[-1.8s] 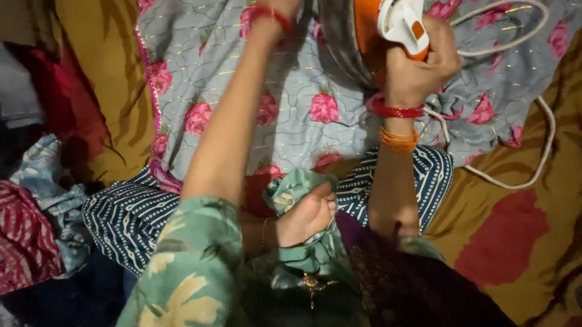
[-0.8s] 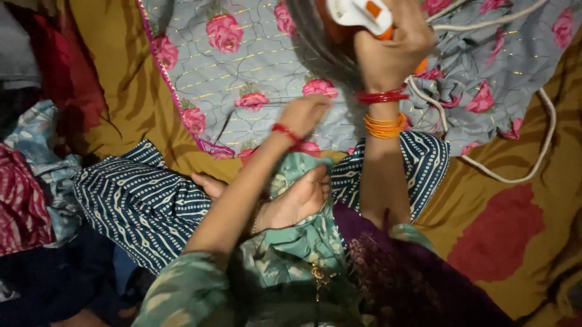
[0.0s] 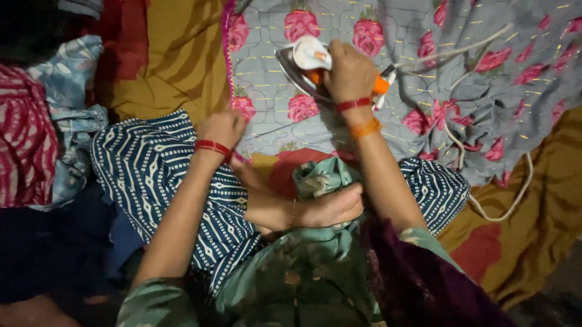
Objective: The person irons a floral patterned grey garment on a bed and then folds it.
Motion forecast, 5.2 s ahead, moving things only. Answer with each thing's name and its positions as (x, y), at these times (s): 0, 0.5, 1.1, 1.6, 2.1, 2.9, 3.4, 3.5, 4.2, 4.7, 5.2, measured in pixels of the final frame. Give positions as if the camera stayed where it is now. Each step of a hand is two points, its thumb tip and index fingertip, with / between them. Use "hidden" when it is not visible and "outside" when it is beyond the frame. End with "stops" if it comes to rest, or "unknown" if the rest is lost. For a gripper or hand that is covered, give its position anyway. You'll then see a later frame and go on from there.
white and orange electric iron: (318, 71) (299, 57) (269, 43) (259, 97) (254, 63) (259, 56) (271, 71) (271, 54) (297, 67) (322, 45) (339, 59)
grey garment with pink flowers: (391, 82) (377, 87) stops
left hand: (246, 122)/(241, 126) (240, 100)/(232, 99) (241, 102)/(225, 82) (241, 102)/(223, 80) (233, 99)/(218, 75) (235, 96)/(218, 68) (243, 85)/(241, 56) (242, 85)/(238, 57) (238, 86)/(231, 54) (237, 88)/(231, 56) (236, 88)/(233, 60)
right hand: (327, 61)/(333, 53) (292, 45)/(309, 31) (256, 26)/(276, 17) (243, 84)/(268, 79) (236, 47)/(263, 44) (243, 39)/(270, 37) (257, 54)/(284, 54) (258, 39)/(284, 39) (287, 50)/(312, 54) (314, 22)/(338, 27) (334, 34)/(358, 35)

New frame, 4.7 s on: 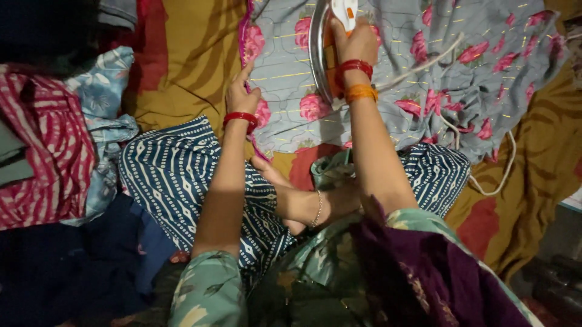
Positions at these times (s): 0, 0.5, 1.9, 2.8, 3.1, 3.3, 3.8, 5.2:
white and orange electric iron: (338, 44) (354, 56) (323, 35) (296, 72) (293, 43) (290, 51) (282, 69) (290, 52)
left hand: (256, 90)/(251, 59) (256, 90)/(253, 63) (256, 89)/(256, 68) (254, 87)/(252, 70) (254, 88)/(252, 69) (254, 88)/(247, 66) (256, 90)/(234, 65) (256, 85)/(235, 65)
right hand: (332, 23)/(353, 27) (351, 33)/(370, 33) (312, 21)/(336, 16) (282, 66)/(305, 59) (277, 32)/(301, 27) (278, 40)/(301, 33) (270, 66)/(291, 54) (278, 42)/(301, 33)

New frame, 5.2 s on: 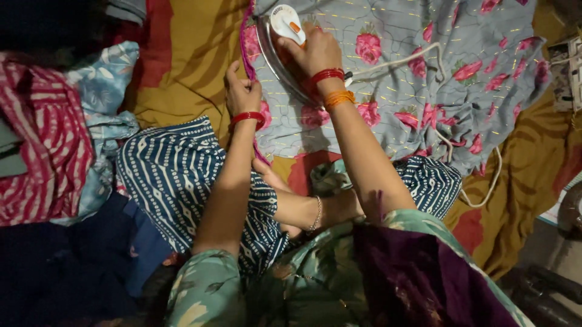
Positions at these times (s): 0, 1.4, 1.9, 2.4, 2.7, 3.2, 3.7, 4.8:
white and orange electric iron: (291, 53) (323, 81) (337, 47) (362, 84) (368, 95) (386, 95) (435, 72) (379, 76)
grey garment with pink flowers: (389, 84) (389, 84) (389, 84) (407, 83) (412, 85) (411, 76) (389, 91) (394, 75)
left hand: (255, 84)/(234, 63) (252, 91)/(235, 63) (254, 90)/(235, 59) (258, 106)/(243, 70) (263, 115)/(246, 81) (324, 109)/(326, 87) (324, 93)/(320, 84) (288, 80)/(278, 53)
right hand: (280, 42)/(303, 35) (313, 66)/(337, 67) (330, 24)/(351, 26) (357, 66)/(374, 67) (366, 88)/(381, 79) (393, 94)/(401, 87) (443, 81)/(454, 75) (393, 79)/(400, 68)

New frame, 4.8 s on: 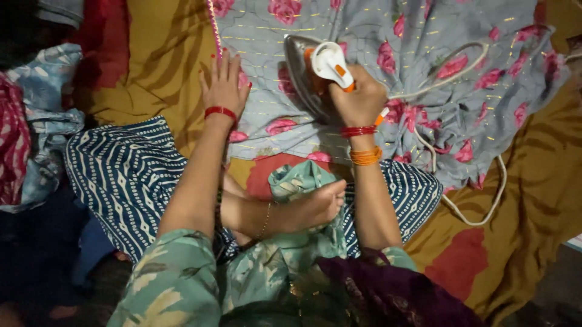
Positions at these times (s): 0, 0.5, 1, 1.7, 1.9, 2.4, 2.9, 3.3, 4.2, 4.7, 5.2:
white and orange electric iron: (324, 77) (282, 67) (266, 37) (246, 29) (248, 34) (251, 50) (249, 38) (260, 55) (282, 59) (288, 23) (306, 55)
left hand: (250, 85)/(238, 58) (247, 88)/(234, 58) (244, 93)/(231, 64) stops
right hand: (339, 80)/(345, 68) (274, 65)/(295, 56) (254, 22)/(272, 9) (236, 15)/(261, 10) (237, 15)/(263, 12) (241, 37)/(266, 30) (239, 20)/(266, 13) (248, 43)/(274, 40) (271, 44)/(296, 46) outside (298, 37)/(321, 42)

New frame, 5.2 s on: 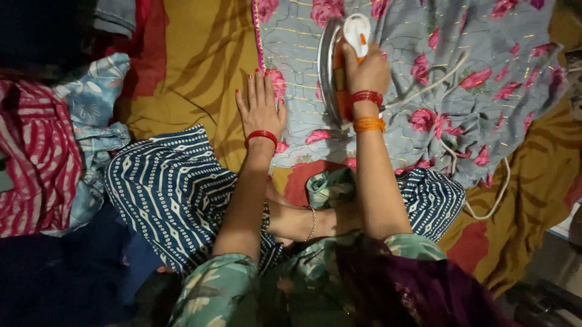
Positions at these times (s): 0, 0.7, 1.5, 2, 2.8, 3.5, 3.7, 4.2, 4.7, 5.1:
white and orange electric iron: (348, 64) (366, 49) (376, 33) (356, 54) (342, 59) (325, 29) (320, 46) (311, 39) (305, 42) (301, 58)
right hand: (343, 46)/(364, 51) (366, 26)/(386, 33) (382, 0)/(402, 11) (356, 33)/(376, 36) (338, 42)/(360, 42) (321, 6)/(342, 8) (315, 32)/(339, 30) (304, 23)/(328, 21) (300, 25)/(323, 20) (295, 44)/(319, 40)

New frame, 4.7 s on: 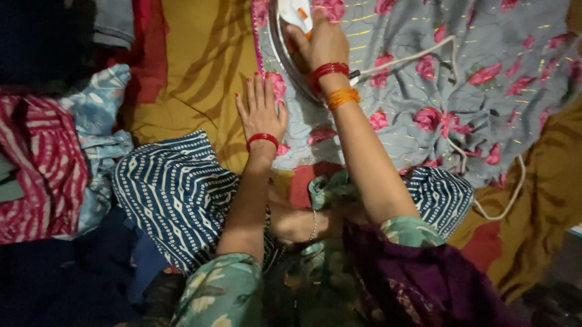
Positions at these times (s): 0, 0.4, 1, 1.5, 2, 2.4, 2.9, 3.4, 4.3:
white and orange electric iron: (296, 44) (293, 59) (290, 44) (293, 65) (297, 56) (306, 93) (313, 41) (335, 88) (558, 186)
right hand: (290, 27)/(314, 20) (285, 46)/(311, 40) (284, 29)/(310, 25) (285, 52)/(310, 44) (288, 47)/(312, 37) (296, 87)/(319, 79) (304, 29)/(329, 21) (339, 85)/(340, 69) (565, 199)/outside

